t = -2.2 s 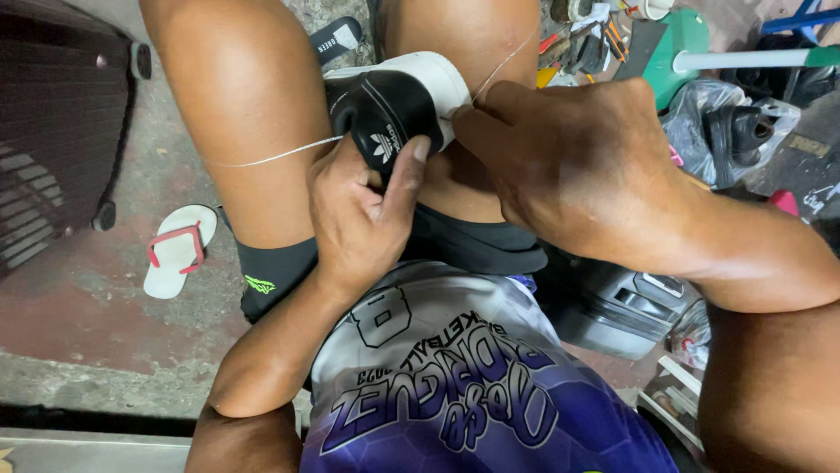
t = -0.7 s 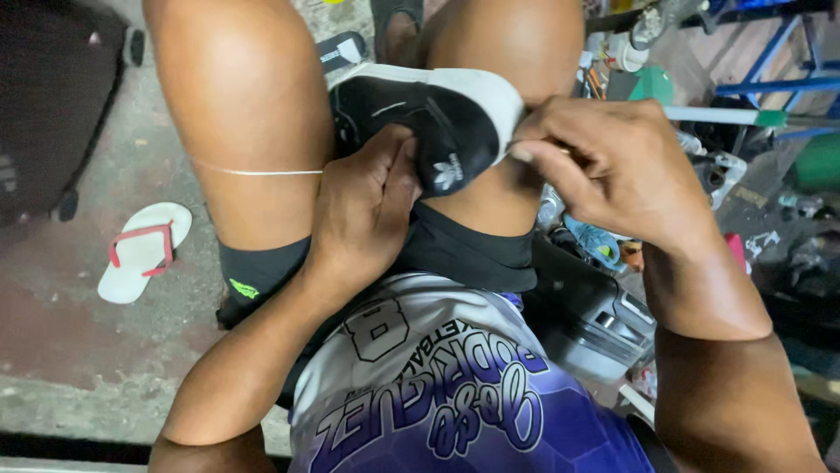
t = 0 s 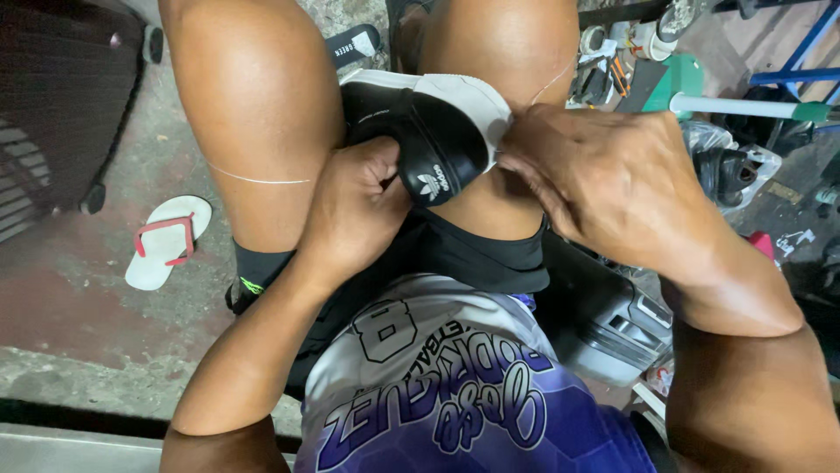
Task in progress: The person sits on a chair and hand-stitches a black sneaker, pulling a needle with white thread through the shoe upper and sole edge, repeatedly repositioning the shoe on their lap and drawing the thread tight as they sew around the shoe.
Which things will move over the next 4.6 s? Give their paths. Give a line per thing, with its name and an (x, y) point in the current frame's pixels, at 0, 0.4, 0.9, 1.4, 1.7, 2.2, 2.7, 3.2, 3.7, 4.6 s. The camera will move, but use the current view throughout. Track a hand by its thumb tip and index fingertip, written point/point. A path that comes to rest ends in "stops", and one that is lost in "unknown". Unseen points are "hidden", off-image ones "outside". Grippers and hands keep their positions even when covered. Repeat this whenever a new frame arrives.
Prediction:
black sneaker with white sole: (427, 129) (437, 129) (433, 152) (461, 117) (447, 133) (447, 123) (465, 145) (450, 154) (434, 143) (428, 132)
stitching awl needle: hidden (523, 149) (585, 155) (554, 156) (522, 160) (477, 181) (503, 177) (528, 173) (522, 119) (570, 138)
white thread: (273, 181) (277, 174) (524, 161) (522, 153) (490, 168) (475, 171) (472, 193) (509, 64) (255, 176) (517, 80)
left hand: (417, 172)/(410, 183) (425, 169)/(409, 176) (335, 190)/(329, 162) (479, 176)/(486, 163) (453, 162)/(453, 92) (491, 211)/(508, 107) (491, 209)/(469, 81) (350, 198)/(329, 155) (207, 195)/(202, 246) (406, 162)/(395, 135)
right hand: (514, 166)/(512, 141) (519, 162)/(572, 148) (566, 169)/(644, 162) (525, 184)/(569, 150) (492, 190)/(496, 133) (479, 180)/(485, 162) (700, 87)/(702, 61) (505, 211)/(500, 142) (427, 206)/(439, 137) (547, 165)/(558, 51)

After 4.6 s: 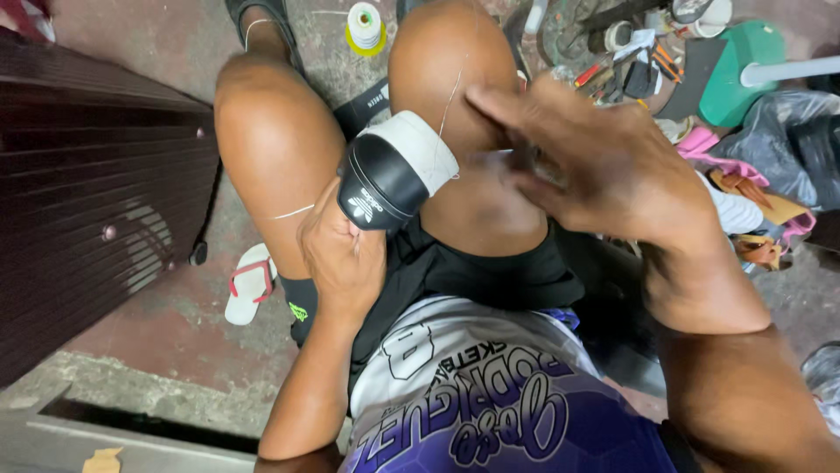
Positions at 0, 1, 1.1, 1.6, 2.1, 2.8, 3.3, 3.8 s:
black sneaker with white sole: (396, 168) (389, 165) (391, 167) (349, 197) (376, 183) (394, 144) (416, 142) (412, 144)
stitching awl needle: (514, 152) (513, 118) (479, 141) (337, 102) (450, 79) (780, 37) (525, 187) (509, 184)
white thread: (449, 112) (293, 203) (290, 205) (266, 163) (293, 201) (520, 118) (513, 106) (513, 106)
left hand: (379, 197)/(368, 175) (384, 204)/(380, 188) (394, 208)/(385, 199) (362, 194)/(360, 159) (364, 227)/(371, 173) (377, 169)/(395, 135) (406, 179)/(417, 159) (406, 186)/(412, 164)
right hand: (509, 180)/(471, 80) (495, 134)/(495, 155) (435, 163)/(460, 179) (303, 108)/(347, 113) (405, 90)/(418, 126) (778, 37)/(730, 62) (505, 180)/(483, 160) (506, 182)/(484, 160)

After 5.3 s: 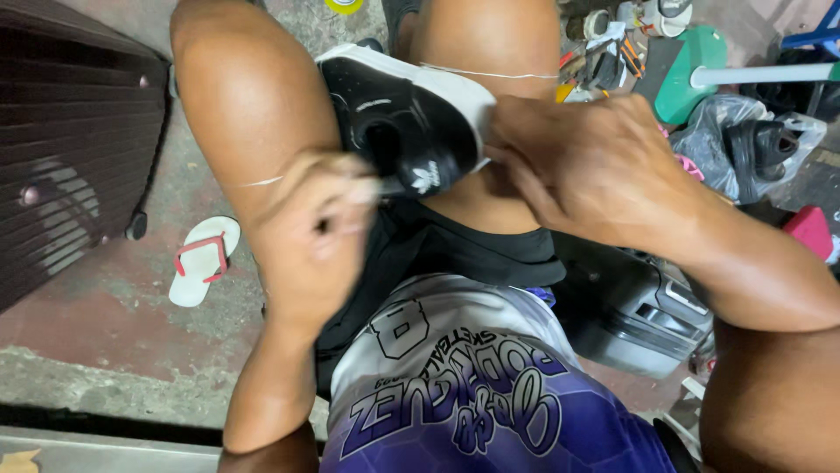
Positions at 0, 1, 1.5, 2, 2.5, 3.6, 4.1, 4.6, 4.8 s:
black sneaker with white sole: (407, 116) (378, 124) (419, 118) (419, 118) (426, 122) (491, 97) (464, 88) (432, 86) (434, 89)
stitching awl needle: hidden (528, 150) (501, 155) (561, 138) (619, 123) (547, 147) (493, 194) hidden hidden
white thread: (486, 74) (466, 80) (507, 73) (504, 74) (531, 136) (492, 149) (569, 69) (477, 192) (499, 189)
left hand: (361, 187)/(354, 190) (346, 178)/(366, 191) (430, 167)/(410, 189) (415, 169)/(394, 184) (425, 158)/(400, 180) (482, 153)/(483, 109) (514, 195)/(528, 83) (505, 192)/(486, 73) (500, 193)/(480, 72)
right hand: (500, 166)/(514, 139) (533, 147)/(539, 153) (513, 169)/(513, 159) (521, 172)/(520, 148) (593, 149)/(684, 117) (515, 190)/(524, 146) (505, 189)/(514, 172) (683, 76)/(685, 44) (548, 160)/(539, 128)

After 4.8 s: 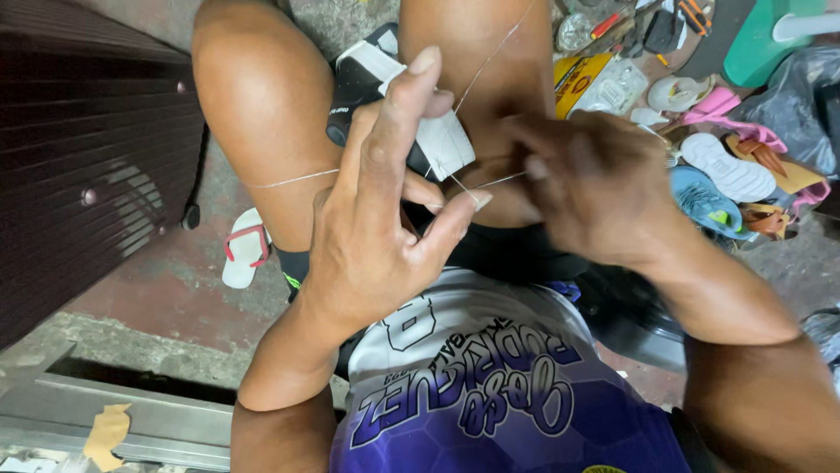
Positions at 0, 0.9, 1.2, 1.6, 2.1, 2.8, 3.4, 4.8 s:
black sneaker with white sole: (381, 95) (380, 112) (377, 123) (397, 125) (392, 124) (356, 90) (381, 130) (393, 78)
stitching awl needle: hidden (453, 149) (448, 145) (527, 116) (548, 94) (346, 138) (458, 55) (557, 68)
white thread: (479, 187) (300, 190) (309, 174) (468, 58) (484, 124) (380, 2) (257, 157) (520, 35)
left hand: (471, 194)/(414, 76) (181, 196)/(181, 252) (289, 192)/(274, 172) (367, 163)/(354, 161) (378, 156)/(369, 156) (393, 163)/(404, 161) (381, 163)/(378, 172) (371, 141)/(349, 58)
right hand: (538, 151)/(525, 118) (405, 192)/(422, 116) (407, 194)/(421, 115) (541, 167)/(484, 34) (501, 127)/(518, 119) (333, 136)/(381, 129) (389, 78)/(426, 99) (557, 73)/(543, 47)

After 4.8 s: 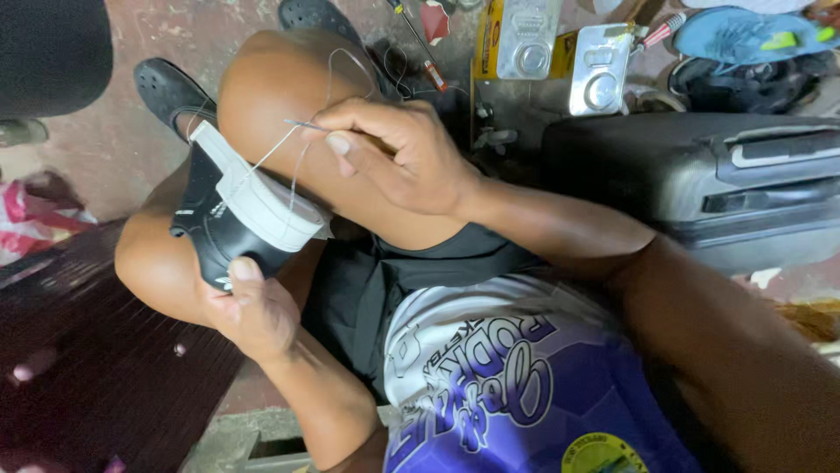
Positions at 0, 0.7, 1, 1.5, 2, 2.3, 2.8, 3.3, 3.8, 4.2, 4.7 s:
black sneaker with white sole: (243, 213) (224, 221) (240, 209) (247, 203) (238, 201) (240, 204) (231, 203) (229, 204) (204, 224) (267, 159) (277, 155)
stitching awl needle: (339, 134) (328, 135) (344, 135) (361, 216) (321, 222) (318, 224) (308, 224) (301, 220) (337, 174) (366, 136) (398, 129)
white thread: (289, 138) (298, 139) (303, 140) (287, 128) (287, 128) (287, 128) (287, 128) (287, 128) (287, 128) (261, 286) (273, 313)
left hand: (238, 273)/(214, 216) (226, 265)/(177, 228) (228, 267)/(199, 211) (255, 241)/(249, 207) (263, 245)/(257, 212) (268, 242)/(263, 214) (274, 237)/(281, 222) (292, 229)/(288, 252) (260, 267)/(267, 265) (226, 349)/(169, 365) (211, 371)/(234, 363)
right hand: (338, 140)/(318, 128) (341, 131)/(325, 129) (357, 143)/(345, 139) (346, 214)/(319, 212) (350, 216)/(309, 216) (351, 218)/(311, 214) (363, 227)/(320, 216) (358, 234)/(300, 219) (316, 229)/(311, 222) (370, 140)/(374, 135) (381, 139)/(391, 135)

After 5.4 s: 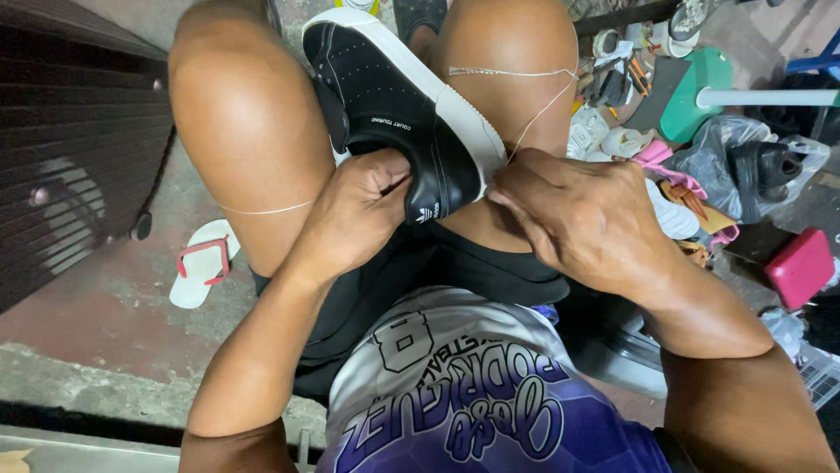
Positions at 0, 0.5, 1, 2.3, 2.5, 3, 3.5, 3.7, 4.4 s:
black sneaker with white sole: (407, 116) (405, 124) (420, 118) (455, 117) (471, 117) (452, 112) (430, 127) (443, 119) (451, 118)
stitching awl needle: (491, 188) hidden hidden (505, 225) (546, 193) (528, 184) (536, 183) (601, 202) hidden
white thread: (541, 112) (542, 112) (551, 105) (491, 206) (500, 199) (499, 184) (447, 200) (513, 212) (473, 226)
left hand: (427, 181)/(415, 193) (412, 192)/(410, 190) (434, 185)/(436, 178) (460, 191)/(456, 180) (480, 225)/(485, 194) (493, 187)/(492, 184) (443, 210)/(439, 169) (471, 214)/(479, 153) (526, 244)/(489, 129)
right hand: (506, 205)/(501, 186) (524, 215)/(507, 183) (517, 192)/(576, 181) (499, 244)/(531, 197) (513, 222)/(540, 187) (514, 194)/(542, 172) (505, 211)/(514, 172) (547, 218)/(553, 206) (715, 104)/(711, 84)

